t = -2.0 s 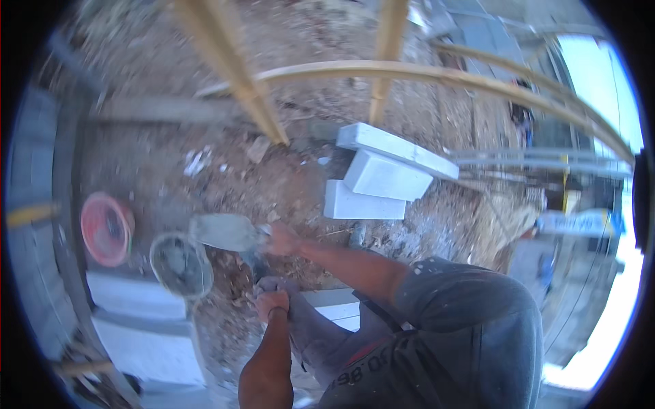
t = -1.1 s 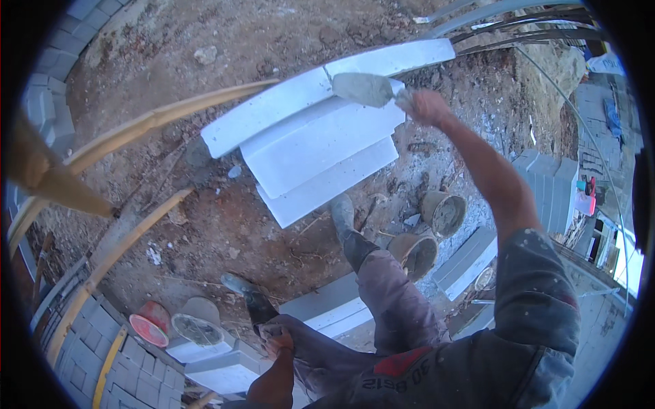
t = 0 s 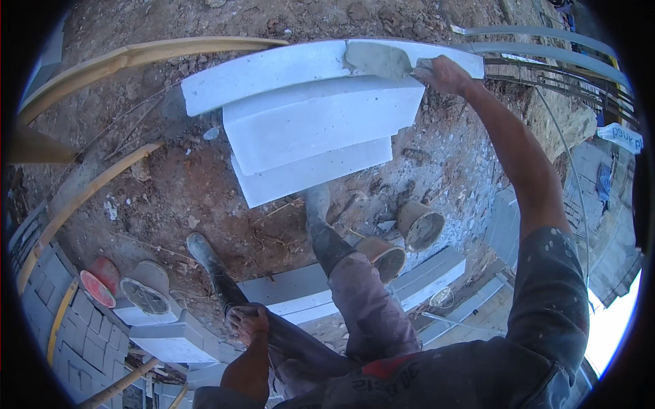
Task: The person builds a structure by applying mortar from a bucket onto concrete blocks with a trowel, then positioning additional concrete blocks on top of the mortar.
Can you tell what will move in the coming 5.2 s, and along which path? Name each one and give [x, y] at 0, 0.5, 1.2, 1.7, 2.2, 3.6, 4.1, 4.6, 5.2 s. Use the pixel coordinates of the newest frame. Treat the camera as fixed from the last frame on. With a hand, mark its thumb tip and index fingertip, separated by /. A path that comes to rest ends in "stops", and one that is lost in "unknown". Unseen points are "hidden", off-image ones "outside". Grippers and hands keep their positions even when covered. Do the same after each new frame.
metal trowel with wooden handle: [390, 61] [396, 64] [333, 95] [329, 92] [299, 95] [388, 36] [372, 44] [391, 37] [357, 36]
left hand: [261, 311]/[233, 311] [262, 308]/[233, 310] [230, 312]/[208, 307] [223, 307]/[203, 303] [224, 309]/[200, 304] [319, 101]/[328, 108] [299, 80]/[308, 81] [299, 78]/[311, 80] [299, 79]/[314, 84]
right hand: [419, 75]/[423, 70] [421, 73]/[430, 66] [350, 112]/[354, 123] [340, 111]/[344, 124] [330, 117]/[331, 130] [416, 18]/[424, 16] [383, 26]/[400, 20] [396, 23]/[410, 15] [364, 19]/[378, 9]

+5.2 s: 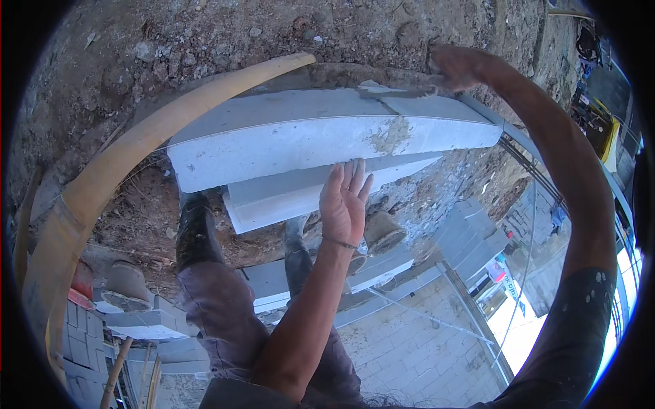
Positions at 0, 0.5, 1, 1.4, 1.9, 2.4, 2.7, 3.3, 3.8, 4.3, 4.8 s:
metal trowel with wooden handle: [407, 93] [440, 94] [398, 95] [416, 86] [491, 201] [385, 223] [384, 220] [391, 218] [435, 216] [421, 225] [403, 256]
left hand: [337, 169]/[346, 159] [336, 168]/[345, 159] [337, 169]/[344, 157] [336, 169]/[339, 156] [339, 169]/[340, 159] [340, 170]/[339, 162] [337, 165]/[336, 157] [347, 157]/[348, 154] [367, 158]/[367, 160] [352, 170]/[355, 160] [383, 205]/[394, 187]
right hand: [428, 80]/[447, 70] [463, 91]/[480, 94] [425, 89]/[437, 86] [440, 86]/[455, 88] [464, 209]/[457, 197] [385, 196]/[381, 193] [379, 188]/[374, 187] [389, 187]/[383, 186] [450, 191]/[444, 189] [415, 209]/[409, 209] [396, 248]/[394, 245]

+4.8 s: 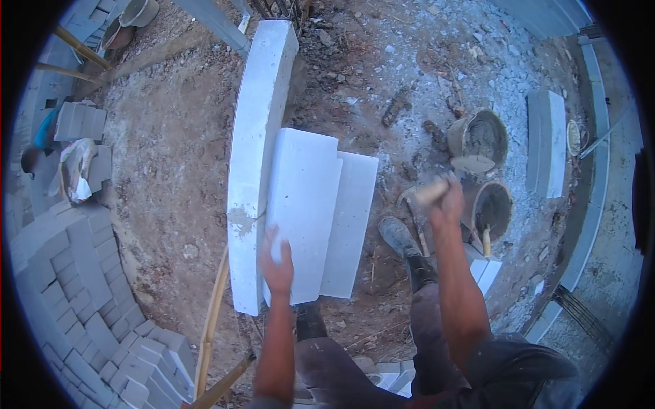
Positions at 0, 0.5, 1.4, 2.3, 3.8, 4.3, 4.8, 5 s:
metal trowel with wooden handle: [465, 165] [389, 107] [361, 83] [397, 122] [378, 125] [357, 155] [457, 188] [505, 217]
left hand: [285, 240]/[274, 226] [273, 107]/[255, 84] [273, 113]/[255, 87] [271, 110]/[254, 84] [266, 108]/[256, 87] [265, 109]/[254, 87] [271, 109]/[254, 87] [265, 163]/[237, 152]
right hand: [442, 175]/[438, 174] [366, 88]/[364, 95] [323, 71]/[323, 77] [366, 111]/[367, 117] [335, 120]/[336, 123] [321, 147]/[324, 151] [428, 204]/[430, 203] [496, 240]/[501, 233]

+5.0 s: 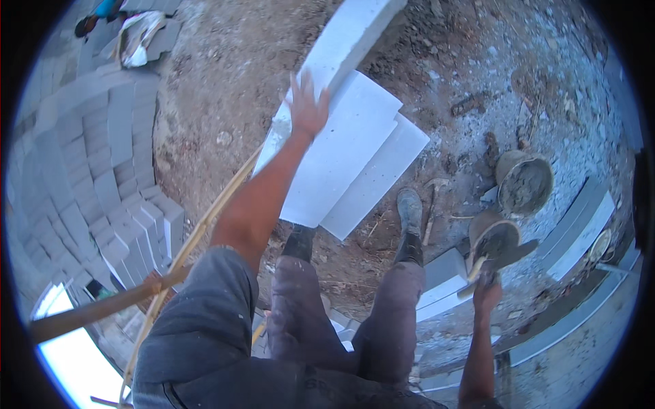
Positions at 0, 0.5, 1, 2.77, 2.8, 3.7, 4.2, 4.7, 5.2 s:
metal trowel with wooden handle: [501, 261] [491, 248] [386, 197] [363, 199] [356, 196] [380, 182] [453, 160] [461, 144] [407, 199]
left hand: [327, 95]/[306, 74] [295, 303]/[293, 298] [312, 296]/[280, 285] [278, 287]/[261, 271] [277, 287]/[260, 271] [278, 283]/[262, 270] [301, 298]/[282, 279] [310, 302]/[291, 282] [311, 297]/[293, 281]
right hand: [483, 274]/[491, 271] [489, 245]/[485, 249] [357, 181]/[356, 182] [338, 173]/[347, 177] [336, 174]/[346, 177] [344, 187]/[348, 191] [436, 171]/[437, 177] [442, 154]/[446, 160] [406, 192]/[408, 186]

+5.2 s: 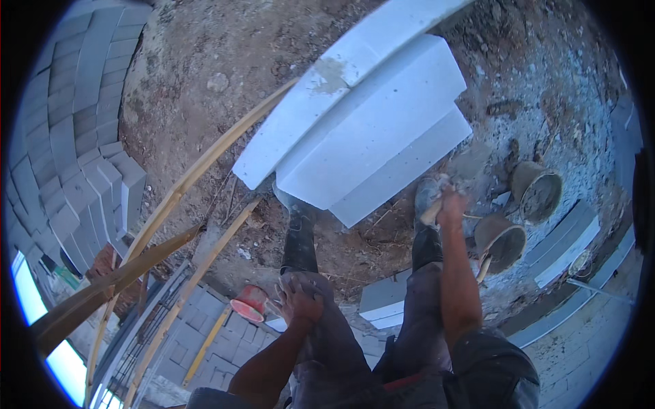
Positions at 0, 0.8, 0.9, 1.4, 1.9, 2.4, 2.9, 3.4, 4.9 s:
metal trowel with wooden handle: [442, 189] [366, 115] [379, 106] [352, 138] [338, 124] [337, 122] [338, 120] [340, 120] [350, 184]
left hand: [316, 297]/[292, 276] [303, 298]/[282, 278] [302, 297]/[282, 277] [302, 295]/[282, 275] [300, 294]/[280, 274] [297, 297]/[278, 276] [296, 295]/[276, 273] [296, 294]/[277, 272] [292, 273]/[271, 257]
right hand: [444, 182]/[445, 176] [352, 110]/[363, 113] [355, 124]/[367, 124] [328, 179]/[332, 174] [327, 148]/[328, 157] [324, 150]/[326, 158] [328, 151]/[328, 159] [328, 152]/[327, 160] [353, 227]/[364, 224]

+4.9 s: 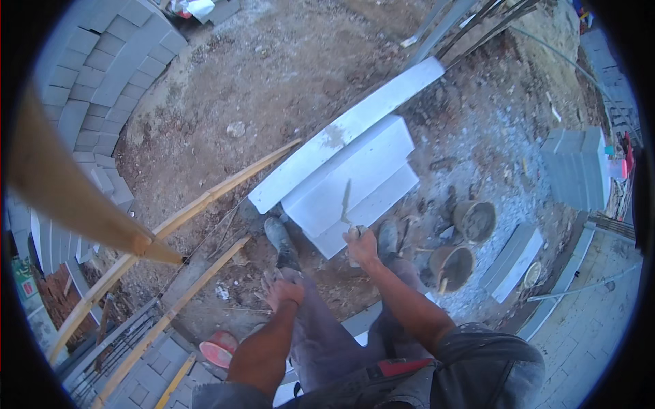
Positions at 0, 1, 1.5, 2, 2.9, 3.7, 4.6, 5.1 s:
metal trowel with wooden handle: [346, 202] [352, 127] [366, 159] hidden hidden [420, 276] [409, 314] hidden
left hand: [296, 277]/[275, 268] [355, 373]/[352, 375] [301, 349]/[294, 349] [394, 334]/[393, 329] [370, 364]/[357, 371] [258, 389]/[256, 383] [274, 376]/[274, 373] [287, 372]/[288, 370]
right hand: [348, 232]/[354, 231] [355, 144]/[358, 152] [388, 181]/[397, 183] [488, 219]/[489, 213] [473, 229]/[478, 218] [436, 305]/[451, 293] [422, 338]/[433, 331] [426, 322]/[432, 323]

